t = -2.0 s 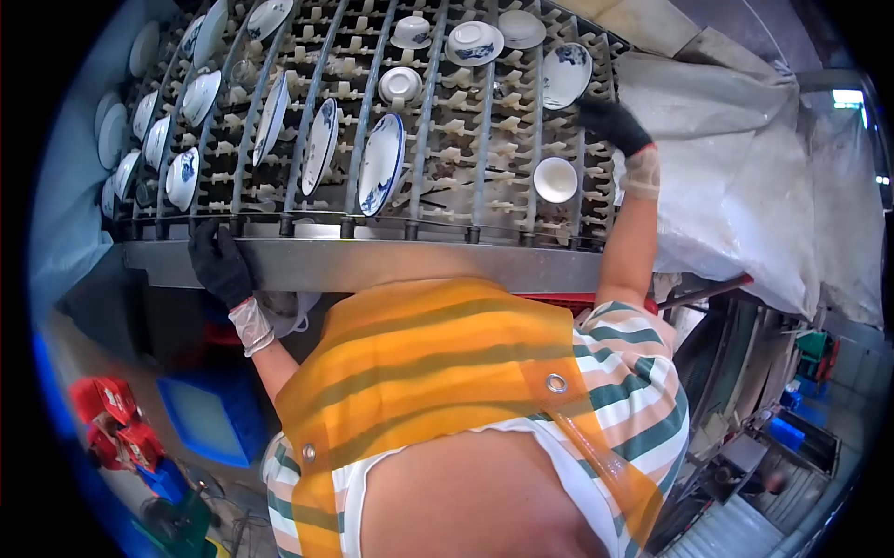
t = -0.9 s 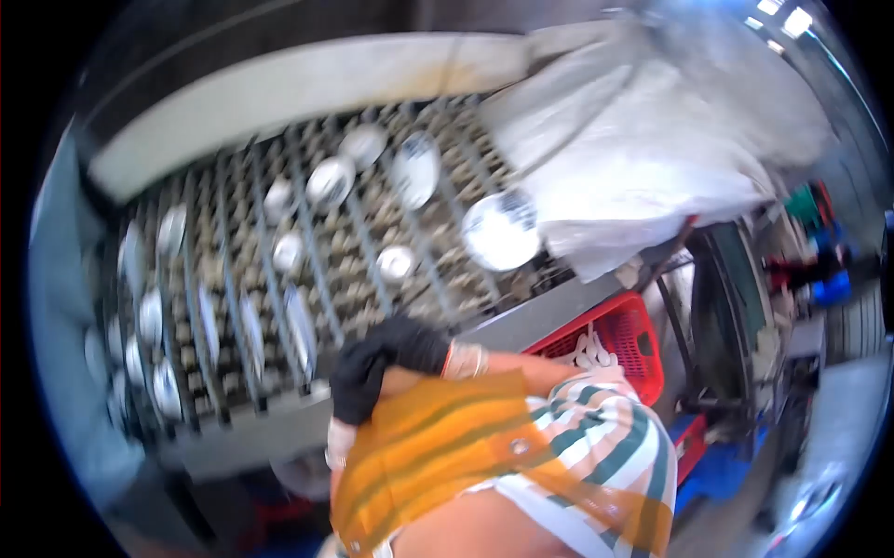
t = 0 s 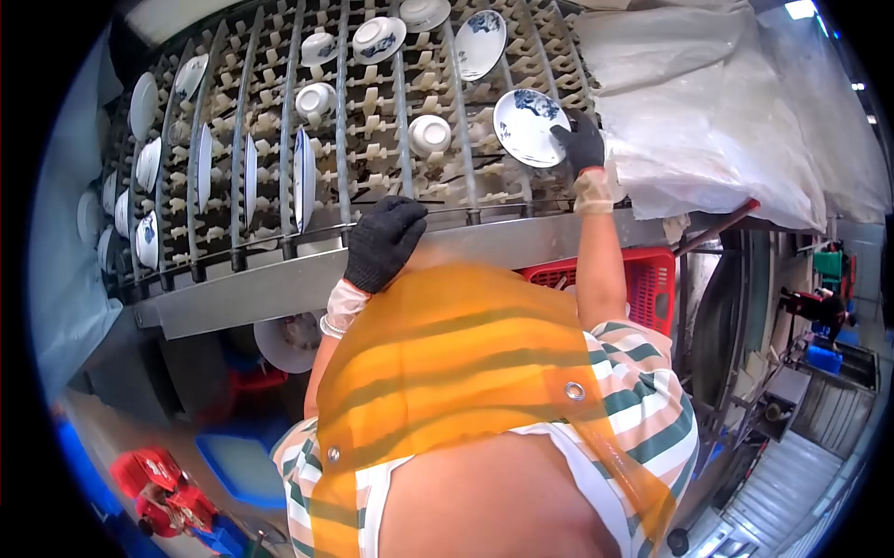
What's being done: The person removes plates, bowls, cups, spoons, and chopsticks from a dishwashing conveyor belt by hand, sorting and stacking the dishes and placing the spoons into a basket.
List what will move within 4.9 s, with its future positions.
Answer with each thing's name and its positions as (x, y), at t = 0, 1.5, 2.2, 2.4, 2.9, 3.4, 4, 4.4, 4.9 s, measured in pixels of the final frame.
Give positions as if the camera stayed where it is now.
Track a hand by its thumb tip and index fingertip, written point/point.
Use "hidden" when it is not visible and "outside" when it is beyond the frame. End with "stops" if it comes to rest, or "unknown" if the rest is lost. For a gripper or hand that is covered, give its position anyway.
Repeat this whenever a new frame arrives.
blue floral plate: (532, 127) (494, 132) stops
left hand: (422, 223)/(421, 213) (480, 218)/(477, 222) (500, 229)/(506, 209) (498, 215)/(504, 205) (531, 216)/(539, 208) (529, 201)/(536, 198) (540, 196)/(545, 193) (553, 200)/(556, 201) (564, 207)/(565, 195)
right hand: (556, 129)/(571, 112) (489, 209)/(483, 190) (494, 214)/(484, 195) (502, 213)/(495, 198) (523, 211)/(515, 190) (535, 210)/(529, 191) (555, 207)/(549, 190) (564, 208)/(556, 191) (580, 206)/(575, 191)

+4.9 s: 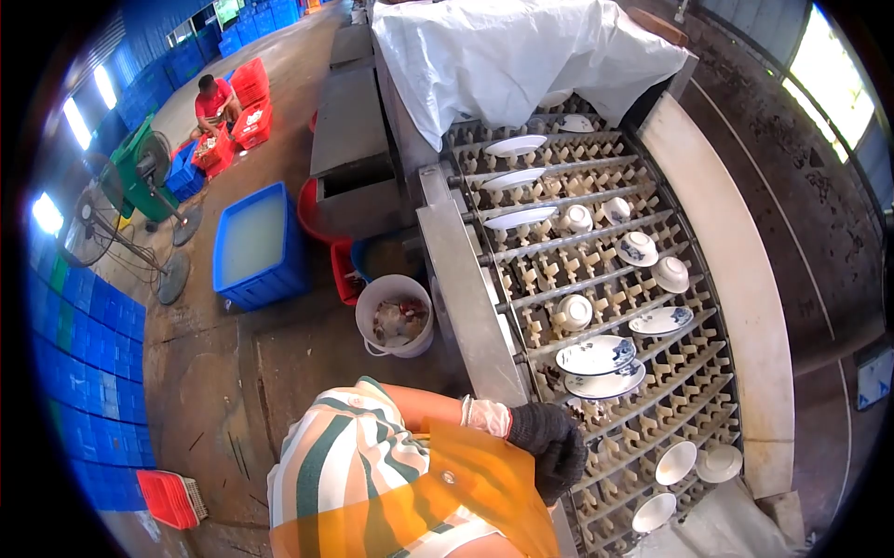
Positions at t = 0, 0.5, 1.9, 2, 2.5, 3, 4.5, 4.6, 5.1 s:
blue floral bowl: (654, 512) (654, 512) (657, 501) (662, 499) (638, 471) stops
blue floral plate: hidden hidden hidden hidden (640, 547) (613, 529) (621, 516) stops
small floral dish: (718, 463) (718, 463) (718, 463) (718, 463) (718, 463) (718, 463) (704, 474) stops
left hand: (552, 444)/(563, 443) (558, 452)/(564, 445) (568, 491)/(575, 486) (567, 490)/(574, 487) (571, 502)/(578, 498) (573, 512)/(579, 509) (579, 538)/(587, 534) (578, 537)/(586, 533) (583, 551)/(590, 547)
right hand: (560, 441)/(571, 432) (556, 449)/(573, 435) (646, 492)/(671, 492) (659, 496)/(679, 497) (625, 508)/(645, 509) (633, 536)/(643, 534) (699, 506)/(711, 495) (675, 529)/(694, 526) outside

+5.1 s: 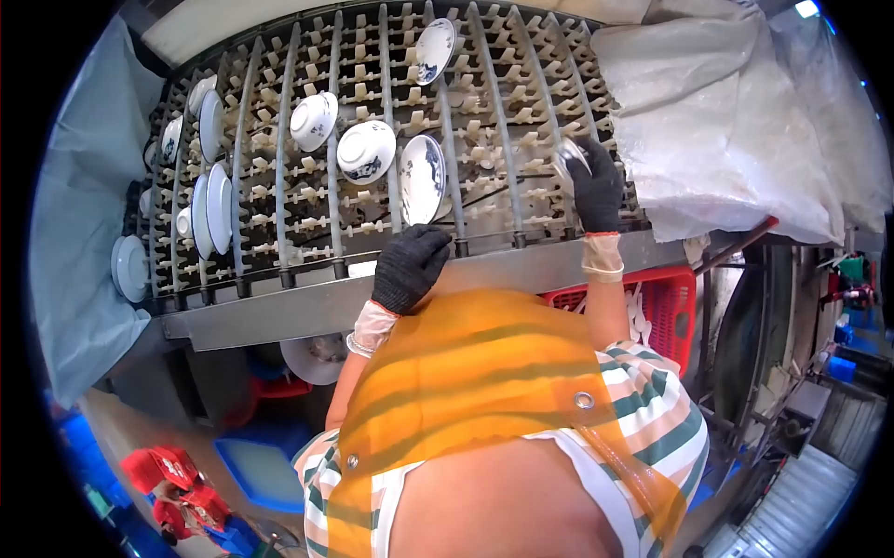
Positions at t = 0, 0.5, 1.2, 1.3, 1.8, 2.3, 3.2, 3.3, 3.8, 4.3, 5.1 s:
blue floral bowl: (571, 165) (491, 140) stops
blue floral plate: hidden hidden (743, 165) (743, 165) (743, 165) (622, 170) (575, 175) stops
blue floral bowl: hidden hidden (711, 101) (711, 101) (711, 101) (711, 101) (595, 109) (588, 100) (562, 118) stops
black chopsticks: hidden hidden hidden hidden hidden hidden hidden hidden (647, 149) (652, 125) (683, 284)
left hand: (447, 251)/(446, 239) (458, 252)/(460, 244) (468, 241)/(466, 227) (472, 239)/(470, 224) (490, 231)/(489, 218) (512, 230)/(511, 220) (543, 231)/(541, 220) (548, 231)/(546, 221) (566, 228)/(565, 219) (572, 231)/(569, 224) (585, 212)/(584, 204)
right hand: (570, 165)/(579, 142) (488, 186)/(492, 162) (467, 240)/(460, 216) (468, 246)/(457, 217) (487, 235)/(477, 209) (600, 149)/(617, 134) (587, 111)/(586, 105) (597, 103)/(591, 104) (642, 150)/(650, 133) (658, 154)/(657, 149) (664, 305)/(659, 295)

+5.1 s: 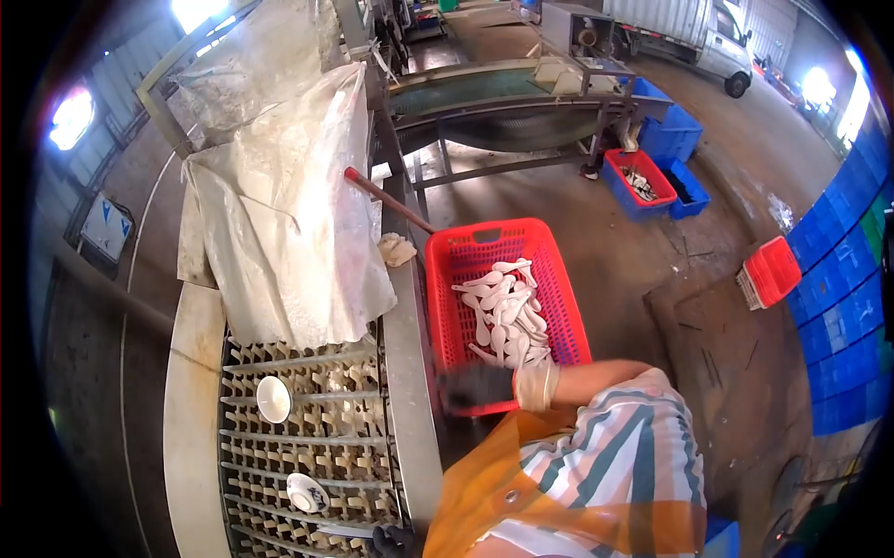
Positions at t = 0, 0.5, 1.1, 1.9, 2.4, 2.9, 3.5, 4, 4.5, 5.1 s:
blue floral plate: hidden hidden hidden (326, 385) (351, 424) (345, 488) stops
white bowl: hidden (303, 418) (303, 418) (303, 418) (303, 418) (302, 442) (337, 432) stops
blue floral bowl: (274, 399) (274, 399) (274, 399) (274, 399) (274, 399) (274, 399) (259, 405) (267, 431) stops
orange-stained bowl: hidden hidden hidden (301, 351) (301, 351) (301, 351) (301, 351) (299, 356) (307, 395) (307, 395)
left hand: (380, 522)/(374, 520) (380, 507)/(375, 505) (384, 481)/(381, 479) (407, 499)/(399, 497) (398, 493)/(386, 493) (384, 493)/(364, 505) (404, 498)/(391, 500) (401, 482)/(389, 485) (399, 470)/(388, 473) (396, 456)/(383, 459)
right hand: (467, 404)/(457, 404) (519, 117)/(513, 104) (375, 426)/(366, 425) (341, 392)/(326, 375) (340, 409)/(338, 411) (323, 462)/(301, 470) (280, 418)/(271, 413) (317, 385)/(289, 375) (281, 373)/(267, 376) (294, 312)/(286, 317)

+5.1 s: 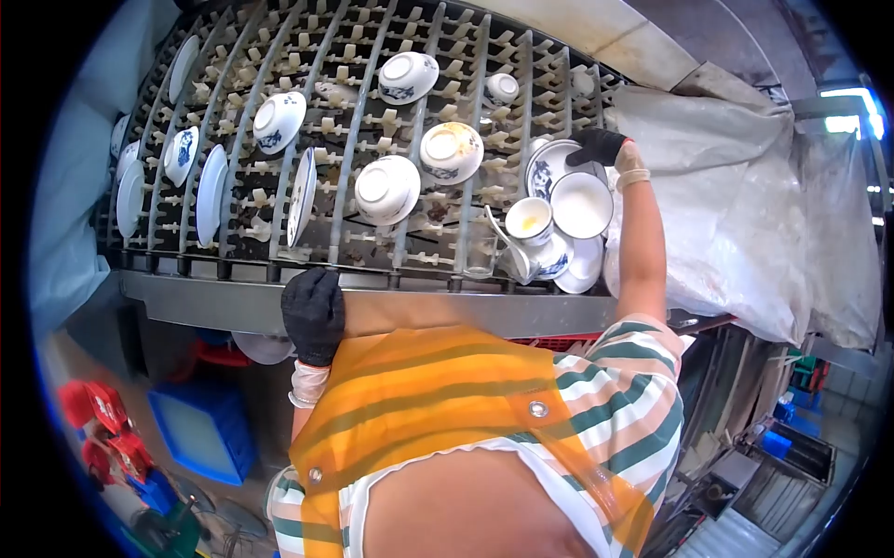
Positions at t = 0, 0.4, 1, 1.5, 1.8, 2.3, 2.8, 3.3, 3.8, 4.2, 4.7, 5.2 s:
blue floral plate: (557, 167) (572, 83) (558, 76) stops
dark-rimmed white bowl: (581, 204) (581, 204) (555, 180) (507, 150) stops
floral teacup: (528, 220) (528, 220) (528, 220) (512, 207) (494, 198) stops
clear drinking glass: (479, 255) (479, 255) (479, 255) (485, 258) (485, 252) (436, 219) stops
clear drinking glass: (514, 261) (514, 261) (514, 261) (514, 261) (514, 261) (505, 254) (543, 262) (534, 235) (535, 229) (543, 277) (492, 268) (489, 271)
white ceramic spoon: (508, 246) (508, 246) (508, 246) (508, 246) (508, 246) (519, 252) (532, 260) (520, 240) (537, 229) (544, 258) (615, 333) hidden
left hand: (335, 290)/(331, 273) (352, 291)/(350, 275) (411, 273)/(413, 252) (501, 275)/(494, 221) (500, 267)/(490, 222) (459, 243)/(455, 211) (522, 281)/(518, 261) (513, 284)/(514, 268) (534, 300)/(526, 269) (535, 289)/(558, 262) (501, 280)/(492, 236) (527, 271)/(521, 238)
right hand: (571, 162)/(566, 143) (586, 69)/(600, 49) (560, 159)/(560, 142) (519, 203)/(512, 184) (517, 196)/(516, 179) (495, 270)/(495, 232) (555, 267)/(543, 246) (545, 263)/(533, 247) (563, 247)/(557, 241) (556, 283)/(551, 273) (637, 338)/(643, 326) (639, 347)/(637, 337)

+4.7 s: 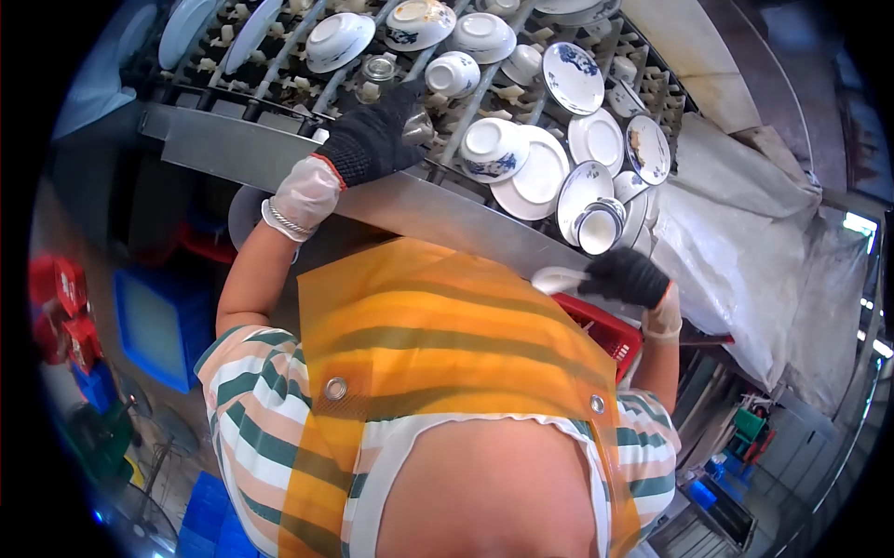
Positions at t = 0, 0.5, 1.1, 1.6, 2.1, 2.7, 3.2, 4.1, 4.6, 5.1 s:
white plate: (532, 173) (532, 173) (532, 173) (571, 167) (536, 78) (516, 94) stops
blue floral plate: (573, 77) (573, 77) (581, 72) (584, 56) stops
floral teacup: (624, 98) (624, 98) (622, 101) (620, 103) (564, 105) stops
small floral dish: (595, 142) (595, 142) (595, 142) (595, 142) (596, 146) (616, 79) (608, 78) stops
stained floral plate: (647, 149) (647, 149) (647, 149) (647, 149) (647, 149) (647, 149) (664, 129) (657, 141) stops
blue floral plate: (584, 199) (584, 199) (584, 199) (584, 199) (584, 199) (585, 200) (598, 223) (573, 149) stops
dark-rimmed floral cup: (598, 227) (598, 227) (598, 227) (598, 227) (598, 227) (598, 227) (598, 227) (601, 201) (593, 200) (608, 149)
left hand: (421, 144)/(423, 89) (460, 153)/(466, 116) (533, 169)/(545, 127) (587, 166)/(596, 127) (549, 94)/(553, 57) (560, 195)/(570, 191) (581, 250)/(580, 239) (583, 237)/(602, 210) (583, 226)/(601, 192) (612, 157)/(622, 134)
right hand: (584, 288)/(595, 277) (586, 312)/(587, 301) (606, 60)/(613, 51) (618, 97)/(622, 79) (595, 137)/(595, 93) (638, 97)/(636, 76) (683, 127)/(687, 122) (655, 177)/(654, 163) (626, 202)/(620, 176) (627, 210)/(644, 185)

